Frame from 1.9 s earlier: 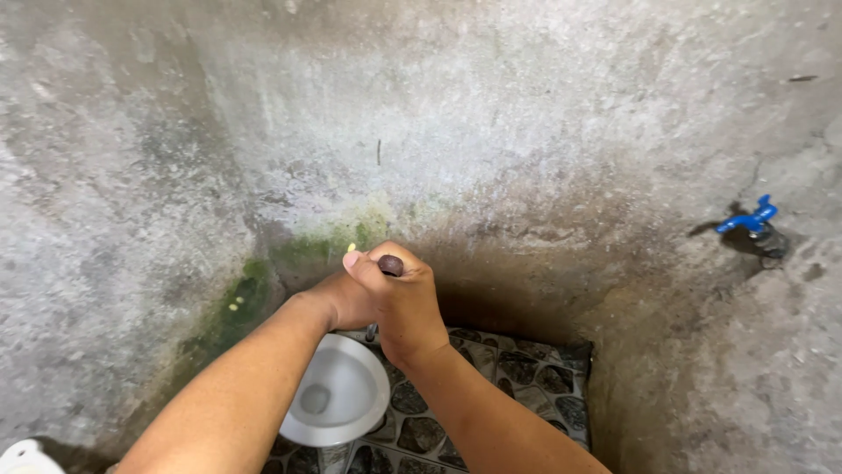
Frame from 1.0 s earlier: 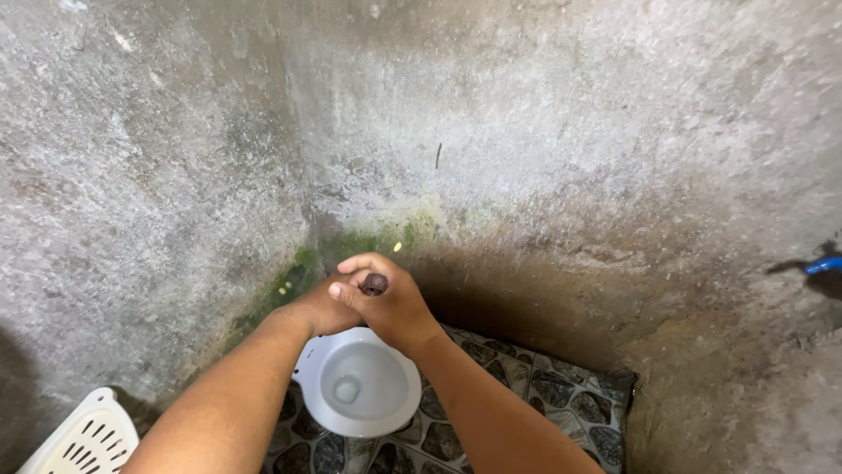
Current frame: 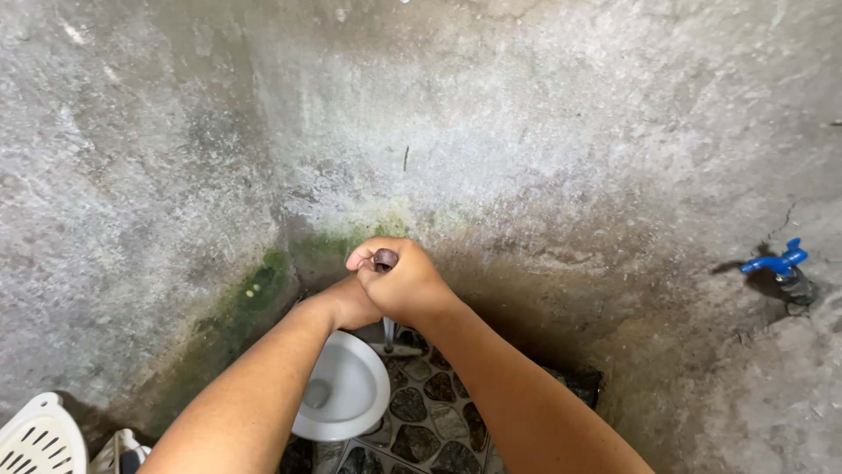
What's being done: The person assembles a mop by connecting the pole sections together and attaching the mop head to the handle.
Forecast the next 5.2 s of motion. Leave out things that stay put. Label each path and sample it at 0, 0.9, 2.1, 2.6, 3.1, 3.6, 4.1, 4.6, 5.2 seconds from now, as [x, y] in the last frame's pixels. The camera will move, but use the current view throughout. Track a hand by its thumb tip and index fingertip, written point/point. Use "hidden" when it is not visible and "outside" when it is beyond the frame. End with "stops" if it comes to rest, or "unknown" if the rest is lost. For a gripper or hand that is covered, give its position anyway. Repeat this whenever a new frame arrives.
mop with metal pole and maroon grip: [387, 292] [404, 310] [335, 320] [327, 332] [322, 338] [302, 364] [279, 413] [310, 470] outside
left hand: [394, 301]/[400, 298] [427, 306]/[426, 292] [342, 329]/[334, 312] [339, 347]/[330, 328] [321, 343]/[321, 328] [295, 369]/[299, 339] [273, 409]/[294, 385] [319, 455]/[329, 438] outside
right hand: [364, 271]/[351, 271] [367, 266]/[384, 288] [318, 307]/[326, 306] [326, 328]/[317, 320] [321, 334]/[315, 326] [308, 362]/[306, 358] [260, 424]/[270, 408] outside/[297, 469] outside

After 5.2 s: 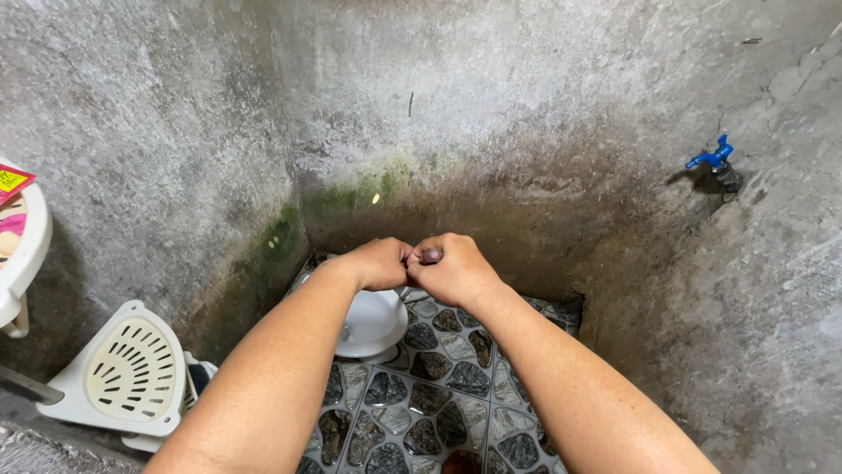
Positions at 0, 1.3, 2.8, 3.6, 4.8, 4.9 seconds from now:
mop with metal pole and maroon grip: [412, 267] [440, 282] [454, 323] [461, 318] [451, 324] [450, 329]
left hand: [418, 284]/[412, 278] [431, 286]/[428, 263] [461, 329]/[458, 317] [443, 319]/[443, 278] [462, 349]/[448, 329] [462, 355]/[446, 328]
right hand: [411, 263]/[413, 261] [443, 285]/[446, 277] [460, 308]/[456, 304] [466, 323]/[461, 312] [467, 313]/[477, 325] [460, 319]/[482, 330]

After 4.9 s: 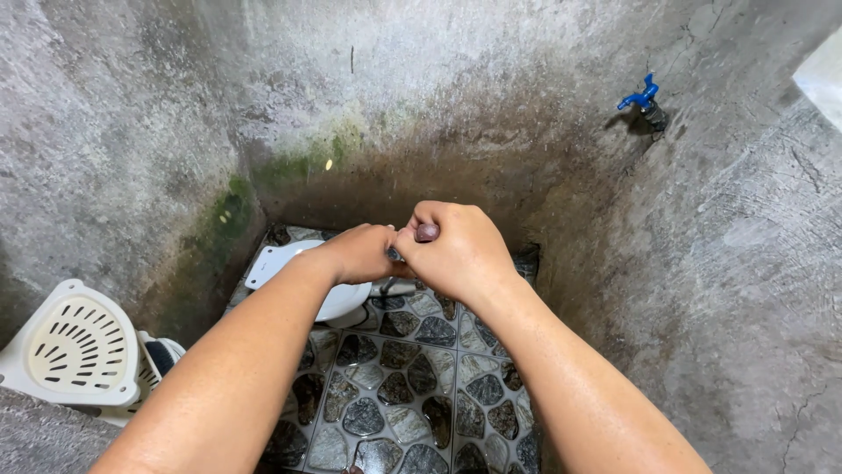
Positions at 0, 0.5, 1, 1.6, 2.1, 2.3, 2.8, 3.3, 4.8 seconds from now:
mop with metal pole and maroon grip: [400, 252] [395, 267] [394, 265] [401, 268] [403, 256] [420, 241] [417, 236] [414, 244] [390, 270]
left hand: [415, 278]/[400, 258] [411, 281]/[405, 268] [400, 282]/[401, 260] [386, 278]/[385, 250] [386, 275]/[386, 248] [385, 269]/[385, 243] [385, 268]/[383, 239] [418, 272]/[415, 253] [388, 294]/[389, 274]
right hand: [405, 234]/[427, 244] [384, 233]/[408, 251] [406, 252]/[390, 255] [423, 282]/[406, 279] [415, 276]/[413, 264] [439, 238]/[447, 237] [431, 234]/[437, 228] [414, 260]/[408, 253] [376, 265]/[384, 260]

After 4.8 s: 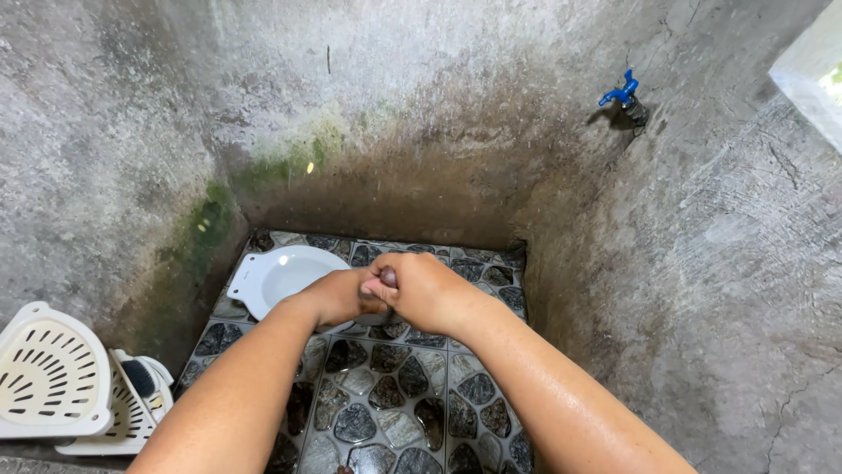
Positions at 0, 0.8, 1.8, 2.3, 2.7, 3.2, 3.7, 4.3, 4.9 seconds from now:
mop with metal pole and maroon grip: [382, 288] [417, 278] [403, 301] [419, 284] [440, 265] [436, 278] [443, 307] [485, 296] [489, 296]
left hand: [381, 312]/[381, 290] [385, 297]/[379, 269] [402, 319]/[412, 298] [403, 307]/[407, 284] [412, 300]/[411, 268] [426, 301]/[444, 285] [434, 319]/[435, 317] [467, 317]/[470, 298] [473, 302]/[479, 281]
right hand: [366, 288]/[374, 281] [409, 315]/[413, 307] [390, 311]/[405, 316] [419, 294]/[412, 295] [436, 294]/[439, 292] [429, 290]/[435, 297] [452, 304]/[451, 308] [495, 302]/[488, 308] [490, 314]/[478, 313]

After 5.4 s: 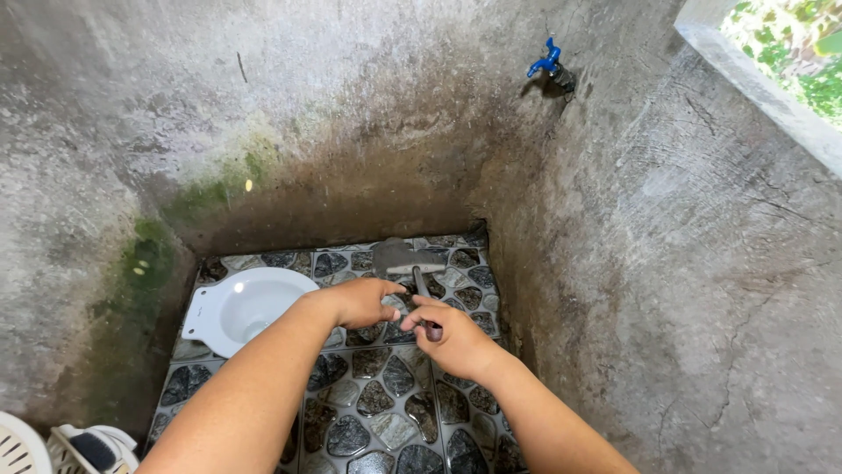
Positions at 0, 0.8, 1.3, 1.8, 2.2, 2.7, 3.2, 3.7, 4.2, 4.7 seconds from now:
mop with metal pole and maroon grip: [424, 292] [419, 282] [402, 305] [447, 312] [427, 321] [436, 289] [454, 258] [454, 242] [458, 213] [458, 177]
left hand: [398, 318]/[402, 289] [406, 313]/[409, 282] [405, 314]/[406, 309] [438, 323]/[447, 302] [413, 329]/[435, 308] [409, 309]/[418, 283] [419, 276]/[426, 255] [444, 240]/[446, 225] [454, 205]/[452, 196] [472, 139]/[472, 136]
right hand: [418, 337]/[407, 332] [410, 308]/[420, 309] [394, 308]/[393, 315] [445, 308]/[444, 315] [404, 325]/[409, 323] [431, 302]/[431, 296] [447, 264]/[448, 261] [450, 248]/[452, 245] [453, 218]/[457, 216] [456, 164]/[464, 158]

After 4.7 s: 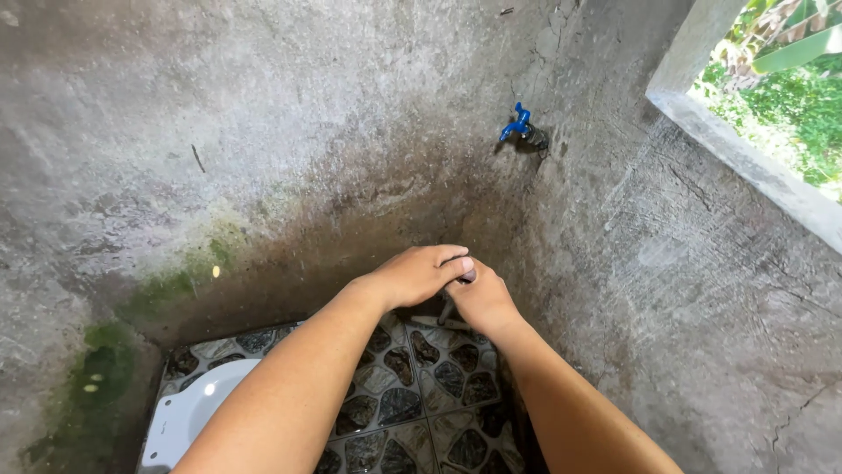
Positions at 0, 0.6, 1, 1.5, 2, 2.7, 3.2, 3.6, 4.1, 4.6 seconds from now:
mop with metal pole and maroon grip: [454, 296] [457, 271] [455, 246] [438, 215] [437, 203] [452, 160] [446, 165] [446, 169] [449, 166] [451, 160]
left hand: [468, 265]/[463, 250] [468, 221]/[467, 226] [469, 189]/[464, 196] [453, 161]/[440, 171] [454, 136]/[442, 139] [466, 81]/[453, 86] [469, 91]/[456, 81] [471, 96]/[458, 92] [475, 95]/[463, 90] [472, 97]/[462, 97]
right hand: [449, 280]/[455, 266] [443, 251]/[461, 231] [457, 218]/[466, 204] [461, 198]/[473, 176] [472, 172]/[483, 149] [501, 118]/[508, 100] [499, 119]/[508, 99] [496, 123]/[502, 105] [491, 124]/[495, 101] [485, 127]/[490, 102]

